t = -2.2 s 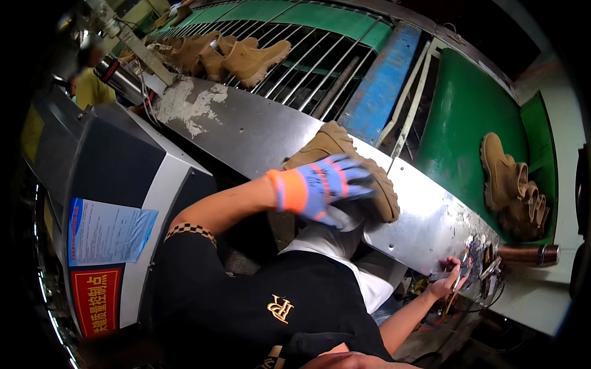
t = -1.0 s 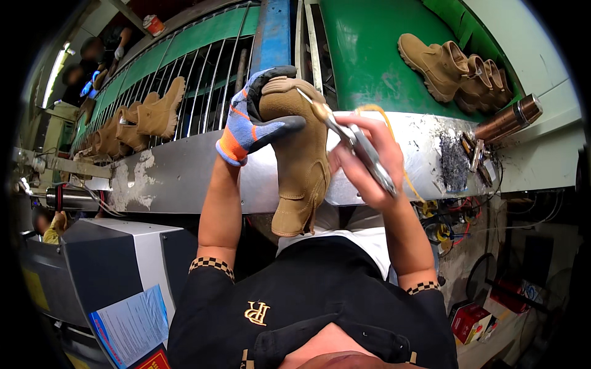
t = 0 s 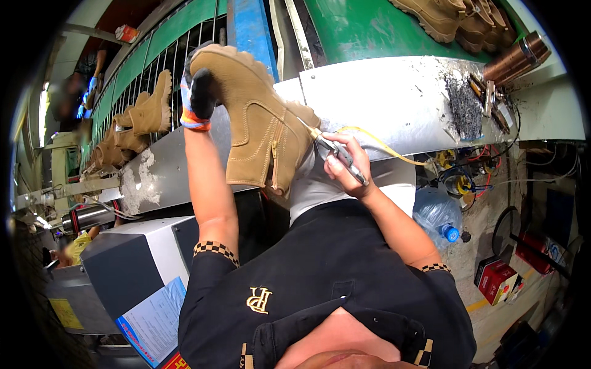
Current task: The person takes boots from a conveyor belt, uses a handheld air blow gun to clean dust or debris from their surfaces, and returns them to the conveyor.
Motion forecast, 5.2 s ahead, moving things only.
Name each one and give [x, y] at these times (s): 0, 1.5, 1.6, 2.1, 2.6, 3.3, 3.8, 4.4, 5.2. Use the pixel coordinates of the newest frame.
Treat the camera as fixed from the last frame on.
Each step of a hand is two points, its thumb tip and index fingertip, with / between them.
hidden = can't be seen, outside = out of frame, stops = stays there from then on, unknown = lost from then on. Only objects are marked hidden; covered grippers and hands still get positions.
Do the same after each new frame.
metal air blow gun: [337, 152] [328, 160] [337, 167] [376, 175] [366, 172] [469, 127] [457, 116] [468, 127] [464, 124]
tan boot: [259, 120] [263, 132] [264, 131] [270, 134] [276, 142] [274, 145] [369, 29] [405, 1] [405, 1]
tan boot: [151, 109] [151, 109] [151, 109] [151, 109] [151, 109] [151, 109] [151, 109] [151, 109] [236, 133]
left hand: [202, 72]/[216, 55] [251, 177]/[295, 186] [260, 177]/[296, 186] [303, 156]/[346, 174] [323, 125]/[361, 138] [207, 166]/[203, 135] [360, 5]/outside [161, 66]/[138, 76] [221, 179]/[215, 169]
right hand: [331, 159]/[326, 137] [318, 164]/[312, 146] [327, 173]/[320, 154] [362, 183]/[355, 163] [357, 174]/[361, 150] [463, 119]/[468, 102] [453, 112]/[459, 98] [463, 119]/[469, 106] [460, 115]/[466, 102]

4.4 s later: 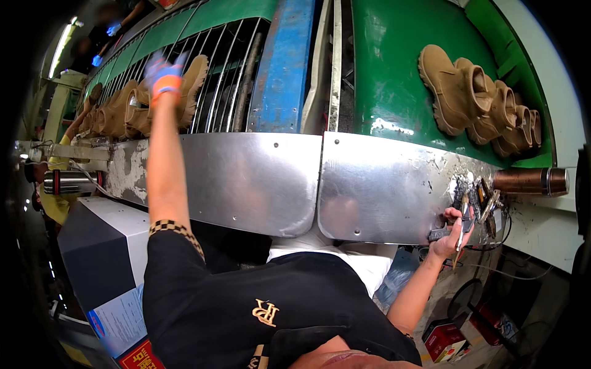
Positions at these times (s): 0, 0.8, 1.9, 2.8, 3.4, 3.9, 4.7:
metal air blow gun: [461, 226] [459, 222] [393, 240] [440, 113] [458, 146] [412, 261] [367, 215]
tan boot: [188, 92] [253, 171] [297, 263] [280, 195] [284, 237] [295, 223] [299, 202]
left hand: [190, 56]/[163, 55] [219, 206]/[216, 195] [269, 206]/[267, 135] [247, 218]/[241, 136] [265, 206]/[262, 124] [290, 171]/[293, 97] [288, 126]/[299, 79]
right hand: [460, 220]/[469, 207] [459, 216]/[469, 203] [384, 242]/[394, 216] [436, 111]/[442, 96] [450, 143]/[460, 132] [402, 259]/[414, 240] [351, 218]/[359, 187]

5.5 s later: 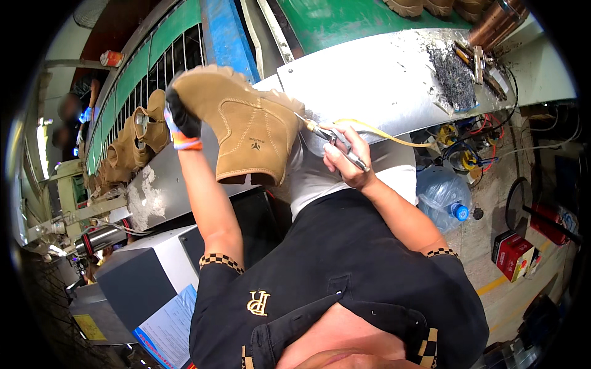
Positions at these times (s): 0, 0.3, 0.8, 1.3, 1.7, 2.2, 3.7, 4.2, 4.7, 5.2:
metal air blow gun: [334, 141] [320, 134] [307, 132] [331, 163] [359, 152] [346, 166] [435, 95] [447, 94] [450, 101] [467, 111]
tan boot: [248, 125] [237, 129] [242, 140] [250, 130] [251, 136] [250, 142] outside stops
tan boot: [153, 122] [153, 122] [153, 122] [153, 122] [153, 122] [153, 122] [153, 122] [167, 110] [258, 132] [242, 144]
left hand: [167, 90]/[188, 72] [177, 137]/[196, 122] [227, 190]/[246, 188] [258, 174]/[299, 176] [284, 154]/[336, 160] [294, 124]/[339, 136] [292, 12]/outside [162, 96]/[152, 100] [260, 190]/[261, 162] [306, 122]/[294, 87]
right hand: [329, 147]/[322, 129] [312, 135]/[307, 118] [294, 136]/[294, 119] [319, 168]/[311, 151] [343, 161]/[338, 149] [337, 170]/[338, 145] [429, 95]/[432, 77] [441, 91]/[443, 73] [438, 91]/[441, 73] [458, 105]/[463, 89]

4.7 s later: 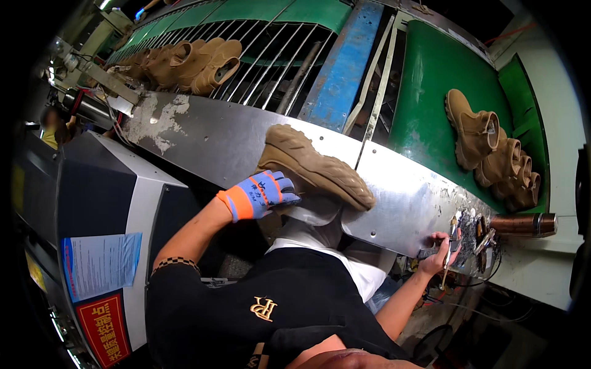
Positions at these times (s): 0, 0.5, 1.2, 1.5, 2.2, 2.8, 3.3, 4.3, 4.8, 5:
metal air blow gun: [449, 251] [453, 263] [402, 228] [395, 177] [372, 218] [363, 226] [358, 207] [359, 237] [382, 257] [389, 261]
tan boot: [312, 171] [305, 177] [346, 182] [343, 174] [331, 161] [305, 150] [284, 140] [313, 166] [308, 170] [307, 172]
left hand: [279, 215]/[298, 196] [361, 203]/[379, 177] [358, 147]/[364, 99] [363, 134]/[372, 92] [356, 108]/[370, 82] [308, 79]/[325, 84] [232, 124]/[245, 122] [299, 205]/[316, 227] [334, 214]/[350, 248] [359, 211]/[374, 246]
right hand: [447, 240]/[458, 228] [452, 256]/[462, 247] [394, 228]/[406, 197] [379, 183]/[392, 148] [363, 222]/[374, 199] [358, 231]/[363, 212] [350, 205]/[357, 188] [349, 238]/[354, 218] [369, 260]/[372, 245] [376, 259]/[383, 244]

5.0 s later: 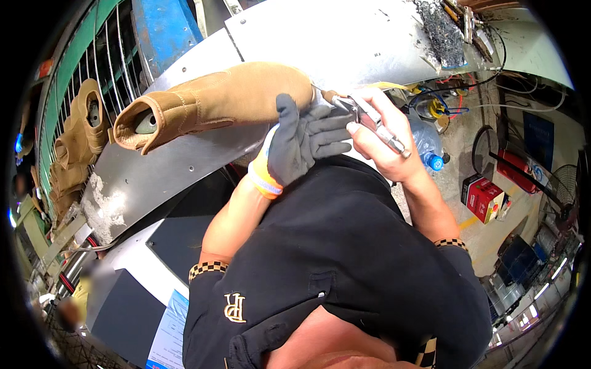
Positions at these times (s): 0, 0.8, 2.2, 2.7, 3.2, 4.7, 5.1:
metal air blow gun: [369, 118] [341, 136] [403, 58] [411, 51] [404, 42] [255, 25] [279, 36]
tan boot: [92, 115] [92, 115] [92, 115] [112, 96] [115, 72] [163, 113] [156, 105]
left hand: [277, 94]/[341, 110] [242, 178]/[236, 130] unknown
right hand: [350, 128]/[345, 103] [337, 140]/[335, 109] [394, 56]/[396, 37] [402, 45]/[405, 25] [396, 44]/[397, 24] [238, 58]/[189, 9] [265, 57]/[241, 19]

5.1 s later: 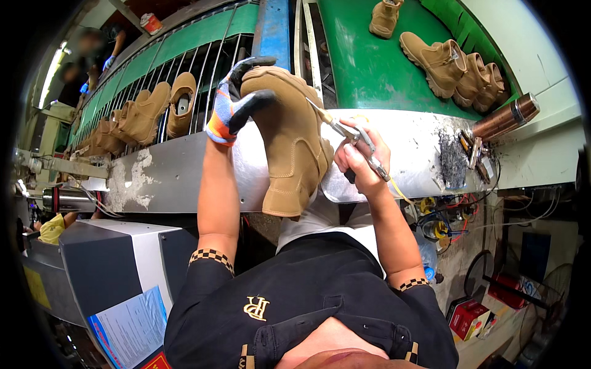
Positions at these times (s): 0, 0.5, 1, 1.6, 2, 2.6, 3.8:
metal air blow gun: [356, 141] [345, 184] [337, 178] [319, 171] [334, 199] [367, 201] [429, 169]
tan boot: [292, 140] [297, 145] [272, 147] [259, 157] [274, 154] [276, 168] [354, 101]
left hand: [272, 95]/[270, 62] [239, 84]/[248, 63] [197, 120]/[212, 112] [231, 202]/[247, 203] [268, 199]/[297, 210] [316, 172]/[355, 195] [259, 89]/[265, 81]
right hand: [346, 149]/[341, 121] [337, 190]/[334, 169] [330, 180]/[329, 164] [310, 171]/[311, 158] [324, 203]/[319, 188] [355, 202]/[354, 186] [424, 167]/[428, 154]

